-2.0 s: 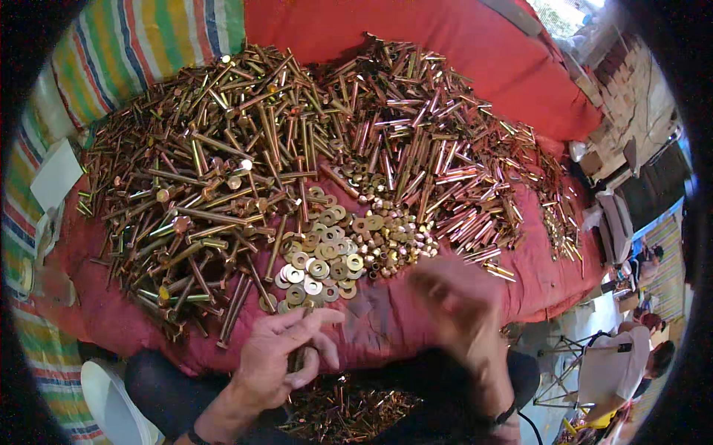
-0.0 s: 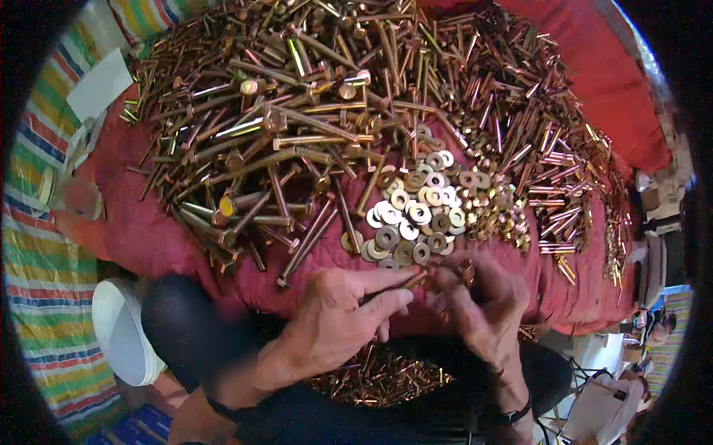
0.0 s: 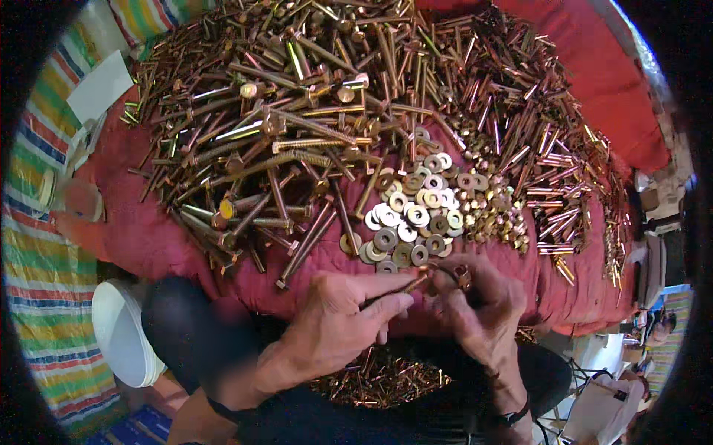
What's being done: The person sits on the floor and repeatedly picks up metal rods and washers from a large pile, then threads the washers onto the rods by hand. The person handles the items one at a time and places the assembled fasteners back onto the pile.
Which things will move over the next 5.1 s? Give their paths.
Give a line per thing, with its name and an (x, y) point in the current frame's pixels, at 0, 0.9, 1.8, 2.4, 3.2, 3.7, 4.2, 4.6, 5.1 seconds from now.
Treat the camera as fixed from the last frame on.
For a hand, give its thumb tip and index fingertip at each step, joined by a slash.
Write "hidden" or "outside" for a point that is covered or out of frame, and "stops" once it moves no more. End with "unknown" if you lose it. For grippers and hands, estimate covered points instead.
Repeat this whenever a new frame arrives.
long hex bolt: (394, 290) (419, 310) (389, 300) (398, 307) (391, 298) (397, 302) (395, 326) stops
flat metal washer: (430, 273) (434, 305) (405, 300) hidden hidden hidden hidden hidden hidden
metal sleeve tube: (462, 276) (477, 279) (435, 289) (421, 300) (413, 291) (419, 296) (419, 326) (425, 318) (429, 327)
small cone nut: hidden hidden hidden hidden hidden (454, 288) (437, 322) (448, 315) (445, 327)
left hand: (404, 304)/(410, 285) (425, 319)/(419, 304) (401, 305)/(406, 289) (410, 308)/(418, 298) (410, 302)/(408, 298) (410, 305)/(410, 304) (408, 324)/(410, 335) (422, 325)/(417, 316) (421, 330)/(419, 329)
right hand: (444, 281)/(443, 262) (515, 243)/(478, 238) (460, 261)/(456, 233) (470, 251)/(476, 232) (460, 255)/(464, 245) (456, 302)/(455, 278) (439, 337)/(438, 311) (440, 336)/(446, 301) (445, 327)/(448, 320)

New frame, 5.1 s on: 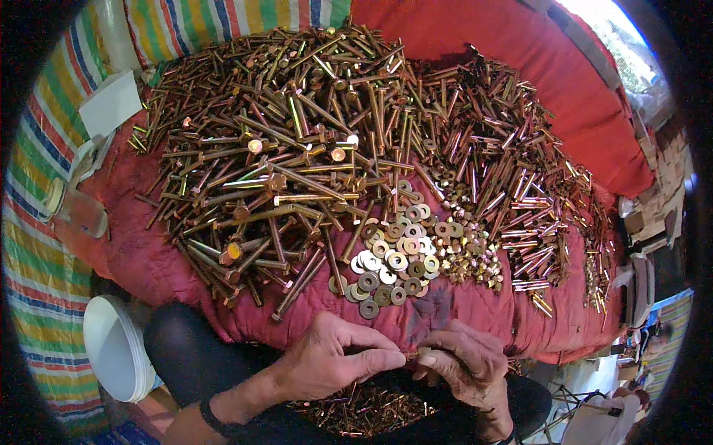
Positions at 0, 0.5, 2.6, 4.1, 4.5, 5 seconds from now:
long hex bolt: (333, 263) (333, 263) hidden (385, 328) (391, 333) (400, 341)
flat metal washer: hidden hidden hidden (415, 313) (408, 328) (412, 339)
metal sleeve tube: hidden hidden hidden (446, 335) (470, 343) (461, 316)
left hand: (398, 359)/(397, 359) (394, 353)/(395, 352) (341, 286)/(344, 268) (389, 337)/(397, 315) (397, 339)/(400, 319) (405, 350)/(406, 338)
right hand: (419, 356)/(423, 351) (418, 356)/(429, 327) (507, 256)/(511, 238) (420, 331)/(423, 313) (434, 326)/(440, 319) (505, 279)/(486, 295)

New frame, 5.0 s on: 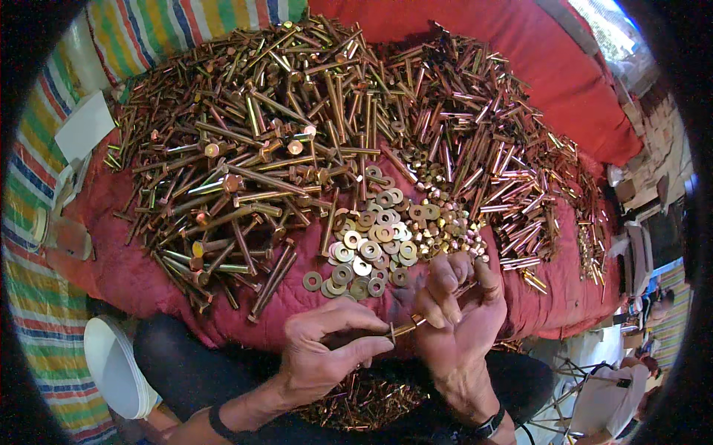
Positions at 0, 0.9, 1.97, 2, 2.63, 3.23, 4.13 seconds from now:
long hex bolt: (381, 334) (367, 337) (356, 325) (355, 324) (355, 334) (363, 347) (361, 344)
metal sleeve tube: (443, 303) (390, 331) (374, 318) (374, 318) (379, 332) (382, 342) (384, 342)
small cone nut: hidden hidden (433, 269) (433, 269) (402, 328) (406, 338) (401, 341)
left hand: (387, 344)/(386, 331) (380, 342)/(389, 327) (369, 327)/(373, 315) (369, 327)/(372, 315) (366, 337)/(369, 346) (377, 354)/(376, 338) (376, 352)/(376, 341)
right hand: (488, 260)/(468, 278) (438, 280)/(441, 273) (417, 306)/(422, 272) (414, 310)/(421, 271) (401, 340)/(400, 318) (402, 345)/(403, 332) (402, 346)/(404, 328)

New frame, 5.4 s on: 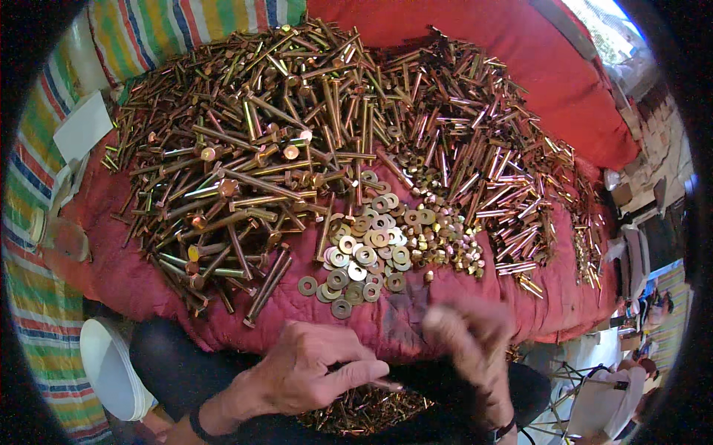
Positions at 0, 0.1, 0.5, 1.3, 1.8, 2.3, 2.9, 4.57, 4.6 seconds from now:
metal sleeve tube: (381, 384) (360, 380) hidden hidden hidden hidden hidden hidden hidden
small cone nut: (398, 387) (374, 384) hidden hidden hidden hidden hidden hidden hidden
long hex bolt: (274, 283) (274, 283) (289, 286) (322, 292) (329, 275) (360, 310) (359, 311) (372, 331) (371, 332)
flat metal washer: hidden hidden hidden hidden (385, 301) (403, 296) (407, 296) (397, 327) (396, 328)
metal sleeve tube: hidden hidden hidden (412, 284) (420, 285) (430, 286) (432, 288) (432, 324) (431, 324)
left hand: (368, 364)/(369, 358) (341, 335)/(345, 317) (285, 274)/(275, 265) (326, 295)/(316, 289) (326, 262)/(318, 248) (363, 316)/(348, 303) (348, 322)/(340, 316) (345, 340)/(338, 335) (344, 340)/(338, 336)
right hand: (429, 316)/(430, 307) (474, 259)/(478, 249) (492, 230)/(494, 206) (407, 291)/(406, 279) (391, 305)/(392, 300) (411, 297)/(404, 295) (415, 299)/(415, 301) (423, 337)/(417, 306) (422, 339)/(416, 307)

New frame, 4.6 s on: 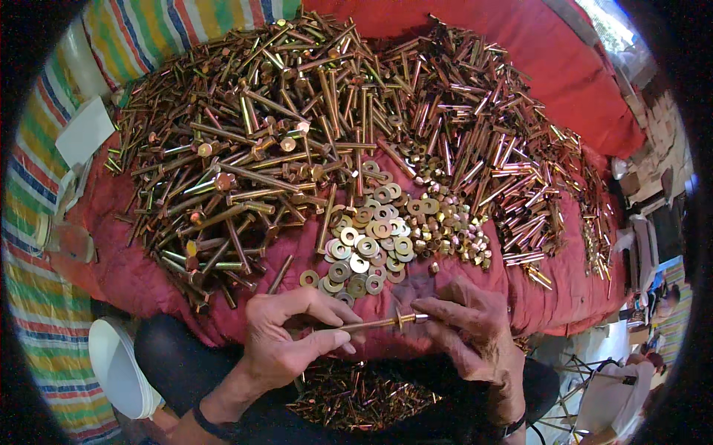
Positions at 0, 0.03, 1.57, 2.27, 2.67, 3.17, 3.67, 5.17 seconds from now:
long hex bolt: (373, 325) (372, 325) (351, 331) (360, 343) (358, 342) (359, 343) (360, 341) hidden
metal sleeve tube: (437, 317) (436, 317) (375, 327) (388, 340) (383, 338) (385, 341) (383, 338) hidden
small cone nut: hidden hidden (406, 323) (408, 337) (401, 335) (404, 338) (401, 336) hidden
long hex bolt: (280, 276) (280, 276) (280, 276) (280, 276) (280, 276) (280, 276) (280, 276) (316, 300)
left hand: (346, 334)/(340, 329) (346, 334)/(340, 330) (357, 329)/(362, 333) (372, 346)/(372, 341) (373, 344)/(374, 343) (373, 343)/(375, 345) (370, 341)/(372, 345) (320, 296)/(339, 292)
right hand: (428, 331)/(421, 298) (427, 333)/(421, 300) (408, 335)/(408, 316) (411, 331)/(412, 329) (396, 350)/(402, 327) (401, 346)/(408, 310) (391, 355)/(396, 328) (389, 300)/(383, 266)

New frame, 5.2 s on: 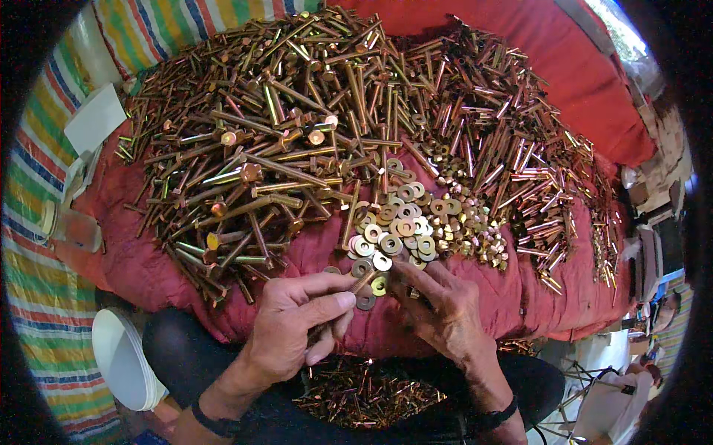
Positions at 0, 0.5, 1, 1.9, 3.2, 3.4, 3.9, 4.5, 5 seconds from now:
long hex bolt: (348, 298) (375, 320) (390, 325) (383, 326) (374, 324) (374, 324) (378, 332) (382, 345) (378, 340)
flat metal washer: hidden (406, 299) (400, 321) (395, 321) hidden hidden hidden hidden hidden
metal sleeve tube: hidden (437, 300) (489, 277) (451, 285) (397, 320) (397, 319) (403, 329) (404, 340) (404, 337)
left hand: (344, 293)/(361, 290) (381, 323)/(384, 310) (391, 333)/(387, 317) (389, 331)/(385, 319) (389, 333)/(387, 327) (389, 331)/(386, 327) (387, 335)/(388, 341) (398, 351)/(395, 339) (393, 349)/(392, 343)
right hand: (407, 299)/(404, 265) (418, 313)/(418, 299) (492, 275)/(467, 281) (489, 263)/(454, 250) (449, 297)/(450, 282) (427, 333)/(429, 298) (424, 341)/(426, 320) (422, 337)/(428, 335) (423, 346)/(429, 325)

